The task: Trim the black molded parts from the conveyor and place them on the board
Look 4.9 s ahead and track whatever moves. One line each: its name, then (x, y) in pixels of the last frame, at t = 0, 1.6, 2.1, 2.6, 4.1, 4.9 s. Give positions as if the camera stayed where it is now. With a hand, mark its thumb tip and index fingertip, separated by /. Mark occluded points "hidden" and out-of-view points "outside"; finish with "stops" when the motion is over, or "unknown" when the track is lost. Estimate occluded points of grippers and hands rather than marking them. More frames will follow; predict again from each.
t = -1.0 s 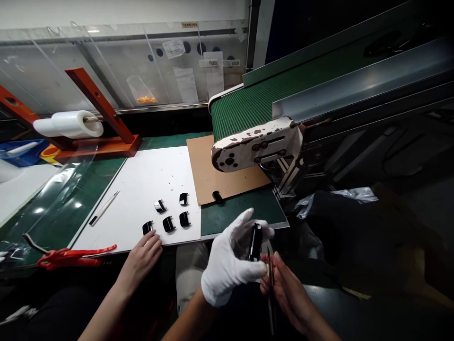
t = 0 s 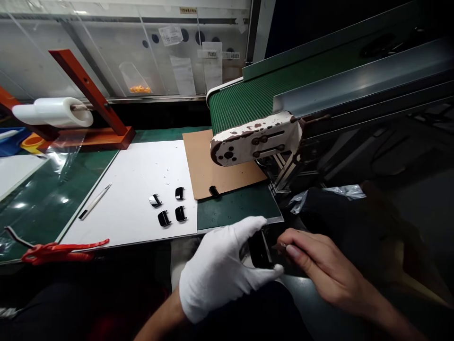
trimming knife: (277, 247) hidden hidden (273, 251) (301, 234) (299, 230)
black molded part: (260, 248) (131, 219) (139, 217) stops
black molded part: (214, 192) (214, 192) (214, 192) (218, 196) (255, 232) (252, 230)
left hand: (275, 267)/(267, 220) (84, 224)/(81, 218) (216, 200)/(207, 183) (230, 202)/(214, 178) (283, 255)/(249, 196) (278, 248)/(246, 197)

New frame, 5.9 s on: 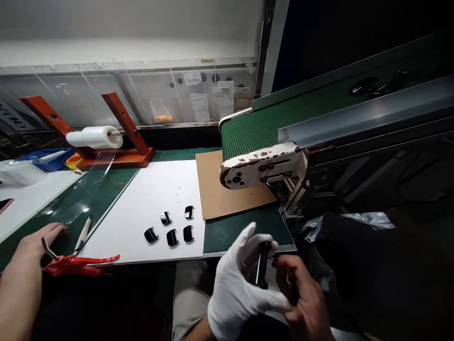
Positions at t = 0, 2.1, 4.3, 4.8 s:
trimming knife: (285, 249) hidden hidden (299, 298)
black molded part: (260, 264) hidden hidden (190, 197)

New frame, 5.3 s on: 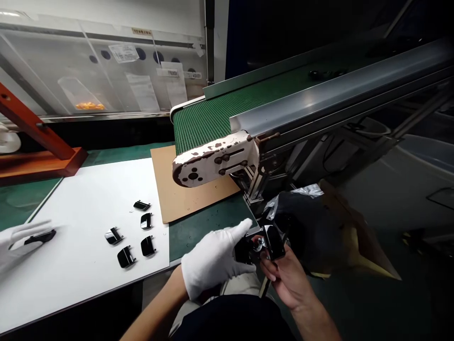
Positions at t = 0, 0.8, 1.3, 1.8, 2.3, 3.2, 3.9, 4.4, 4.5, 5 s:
trimming knife: (265, 286) (270, 303) (233, 339) (257, 277) (270, 283) (280, 259) (274, 282) (264, 289) (269, 280) (318, 235)
black molded part: (243, 250) (242, 271) (240, 283) (229, 282) (189, 211) stops
black molded part: (274, 241) (277, 263) (262, 271) (272, 257) (280, 247) (253, 274) (243, 283) (247, 284) (247, 285) (239, 263)
black plastic runner: (258, 243) (260, 265) (252, 273) (260, 261) (267, 251) (269, 261) (252, 273) (252, 272) (252, 272) (308, 230)
left hand: (253, 267)/(255, 223) (250, 288)/(236, 229) (253, 299)/(224, 246) (237, 298)/(242, 282) (195, 210)/(192, 202) (260, 290)/(259, 239) (245, 293)/(244, 265) unknown
right hand: (263, 254)/(266, 250) (263, 261)/(260, 261) (241, 271)/(241, 277) (234, 284)/(245, 290) (272, 254)/(268, 251) (261, 259)/(258, 267) (254, 271)/(254, 278) (253, 274)/(249, 291) (251, 270)/(250, 285) (301, 236)/(307, 233)

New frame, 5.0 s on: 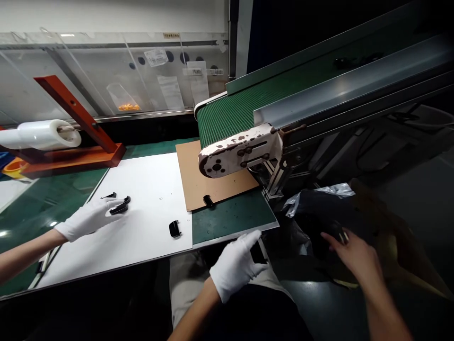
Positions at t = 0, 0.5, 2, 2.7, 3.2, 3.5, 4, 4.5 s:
trimming knife: (344, 236) (278, 240) (300, 250) (297, 246) (291, 248) (294, 251) (301, 255) (302, 257)
black molded part: (257, 252) (249, 250) (260, 257) (259, 256) (256, 253) (257, 259) (260, 264) (259, 265)
left hand: (264, 269)/(261, 235) (267, 268)/(246, 220) (277, 280)/(255, 226) (275, 280)/(252, 224) (274, 274)/(252, 222) (277, 289)/(249, 225) (279, 296)/(255, 225) (274, 289)/(255, 227)
right hand: (323, 235)/(331, 233) (282, 242)/(268, 242) (257, 295)/(269, 257) (260, 291)/(269, 258) (257, 286)/(269, 259) (253, 301)/(267, 258) (256, 311)/(266, 255) (257, 306)/(271, 267)

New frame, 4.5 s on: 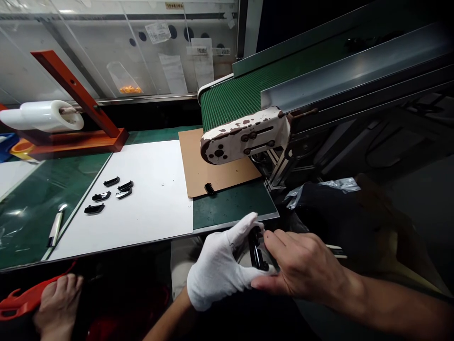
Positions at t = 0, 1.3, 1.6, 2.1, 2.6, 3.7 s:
trimming knife: (302, 242) (260, 226) (261, 225) (288, 236) (286, 249) (274, 239)
black molded part: (257, 248) (251, 240) (253, 243) (257, 244) (246, 229) (239, 223)
left hand: (271, 271)/(255, 213) (263, 260)/(247, 206) (267, 268)/(251, 208) (269, 268)/(253, 211) (253, 242)/(246, 199) (258, 239)/(228, 199)
right hand: (253, 285)/(269, 251) (248, 272)/(260, 245) (248, 279)/(261, 239) (254, 283)/(260, 240) (261, 243)/(258, 242) (258, 230)/(255, 234)

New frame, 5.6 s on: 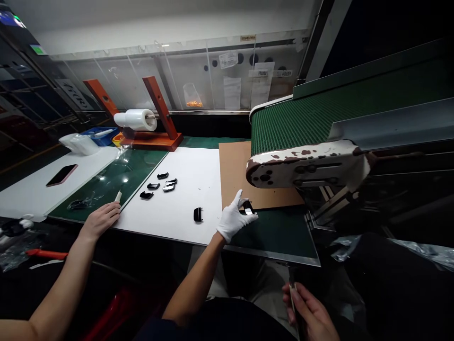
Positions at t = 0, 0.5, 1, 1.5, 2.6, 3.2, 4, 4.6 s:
trimming knife: (293, 298) (307, 281) (306, 307) (305, 274) (351, 308) (354, 306) (359, 310) (354, 309)
black molded part: (247, 207) (270, 260) (288, 290) (292, 298) (293, 292) (298, 297) (294, 294) (291, 290)
left hand: (254, 211)/(247, 194) (284, 293)/(261, 217) (298, 335)/(296, 246) (305, 340)/(295, 246) (311, 328)/(288, 244) (310, 334)/(292, 241) (313, 330)/(287, 243) (313, 325)/(288, 245)
right hand: (293, 287)/(286, 288) (297, 297)/(292, 277) outside/(302, 325) outside/(297, 270) outside/(300, 290) outside/(298, 276) outside/(302, 295) outside/(302, 300)

